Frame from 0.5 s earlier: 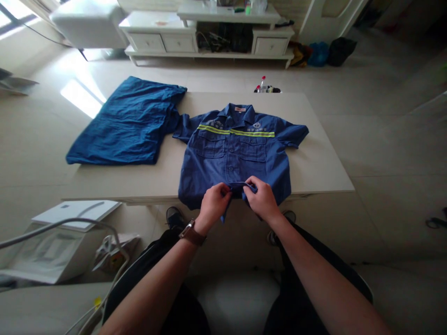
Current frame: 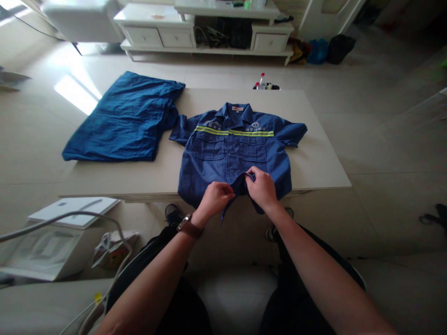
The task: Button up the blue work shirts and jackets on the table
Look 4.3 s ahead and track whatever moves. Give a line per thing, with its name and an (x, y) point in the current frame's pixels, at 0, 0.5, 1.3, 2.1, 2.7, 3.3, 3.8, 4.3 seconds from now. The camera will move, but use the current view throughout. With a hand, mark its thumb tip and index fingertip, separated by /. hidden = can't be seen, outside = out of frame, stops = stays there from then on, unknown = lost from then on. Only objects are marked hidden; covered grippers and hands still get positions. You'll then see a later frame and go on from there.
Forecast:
left hand: (235, 196)/(235, 197) (233, 193)/(233, 193) (235, 193)/(236, 194) (236, 188)/(238, 191) (223, 195)/(224, 184) (227, 194)/(227, 189) (232, 183)/(229, 180) (231, 180)/(236, 178)
right hand: (246, 175)/(245, 177) (240, 177)/(238, 174) (236, 178)/(238, 180) (236, 179)/(240, 181) (242, 191)/(247, 187) (235, 183)/(235, 185) (237, 179)/(235, 174) (241, 177)/(240, 177)

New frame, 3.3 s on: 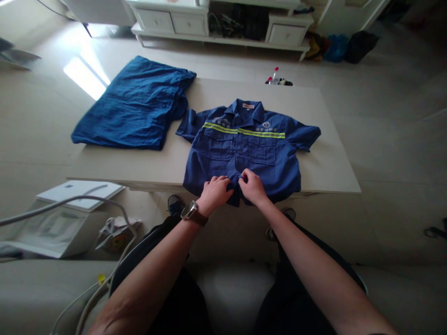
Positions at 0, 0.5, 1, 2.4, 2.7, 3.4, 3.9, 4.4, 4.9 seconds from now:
left hand: (233, 190)/(233, 184) (239, 179)/(236, 176) (238, 176)/(243, 174) (228, 187)/(227, 173) (227, 171)/(226, 158) (233, 186)/(237, 169) (232, 173)/(240, 162) (236, 172)/(241, 167) (233, 171)/(238, 167)
right hand: (241, 179)/(242, 181) (245, 175)/(243, 170) (248, 173)/(247, 173) (257, 183)/(258, 174) (255, 171)/(256, 159) (233, 202)/(232, 171) (230, 184)/(228, 156) (232, 184)/(227, 161) (232, 181)/(225, 160)

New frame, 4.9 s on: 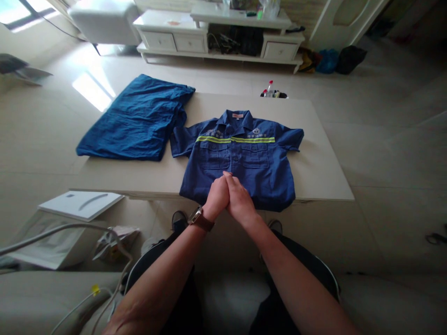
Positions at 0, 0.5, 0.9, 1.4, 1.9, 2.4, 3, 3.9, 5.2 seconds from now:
left hand: (228, 181)/(233, 177) (228, 181)/(233, 179) (228, 182)/(232, 180) (228, 183)/(233, 182) (228, 184)/(233, 185) (228, 185)/(233, 187) (228, 186)/(233, 187) (229, 186)/(233, 186) (251, 193)/(243, 192)
right hand: (226, 192)/(220, 171) (226, 193)/(220, 172) (226, 193)/(221, 172) (227, 193)/(221, 174) (226, 193)/(221, 174) (226, 193)/(222, 175) (227, 193)/(222, 174) (227, 195)/(221, 176) (195, 238)/(191, 213)

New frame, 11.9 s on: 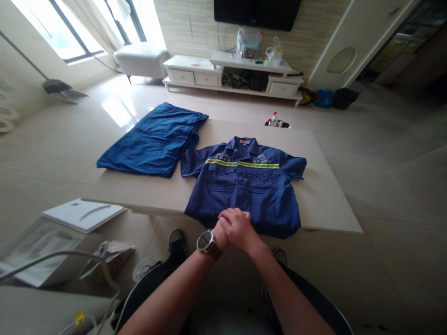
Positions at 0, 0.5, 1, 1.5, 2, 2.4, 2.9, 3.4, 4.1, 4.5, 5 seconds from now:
navy work shirt with yellow stripe: (242, 184) (242, 184) (242, 185) (240, 189) (240, 196) stops
right hand: (221, 218)/(217, 221) (240, 204)/(238, 198) (243, 203)/(237, 198) (247, 203)/(244, 200) (244, 199)/(243, 198) (246, 199)/(241, 200) (244, 198)/(244, 202) (245, 198)/(245, 202) (245, 196)/(246, 200) (255, 196)/(255, 193) (251, 196)/(252, 193)

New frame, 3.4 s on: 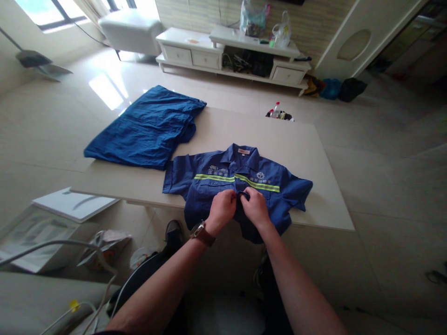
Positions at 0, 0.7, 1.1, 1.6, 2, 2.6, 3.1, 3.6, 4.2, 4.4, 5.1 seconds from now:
navy work shirt with yellow stripe: (237, 194) (238, 193) (238, 193) (239, 194) (241, 197) (234, 198) (234, 199) (235, 199) (238, 201) (237, 203) (244, 175)
left hand: (232, 199)/(237, 201) (238, 198)/(239, 199) (236, 200)/(238, 200) (234, 206)/(239, 202) (238, 212)/(242, 212) (240, 200)/(235, 198) (232, 195)/(236, 194) (233, 195)/(239, 195) (234, 197)/(235, 194) (225, 206)/(224, 192) (230, 191)/(229, 178)
right hand: (242, 195)/(242, 199) (242, 193)/(244, 197) (253, 193)/(253, 190) (248, 192)/(249, 189) (248, 197)/(246, 189) (245, 192)/(240, 192) (240, 194)/(239, 193) (241, 193)/(239, 192) (248, 188)/(247, 192) (253, 203)/(255, 196) (257, 197)/(260, 186)

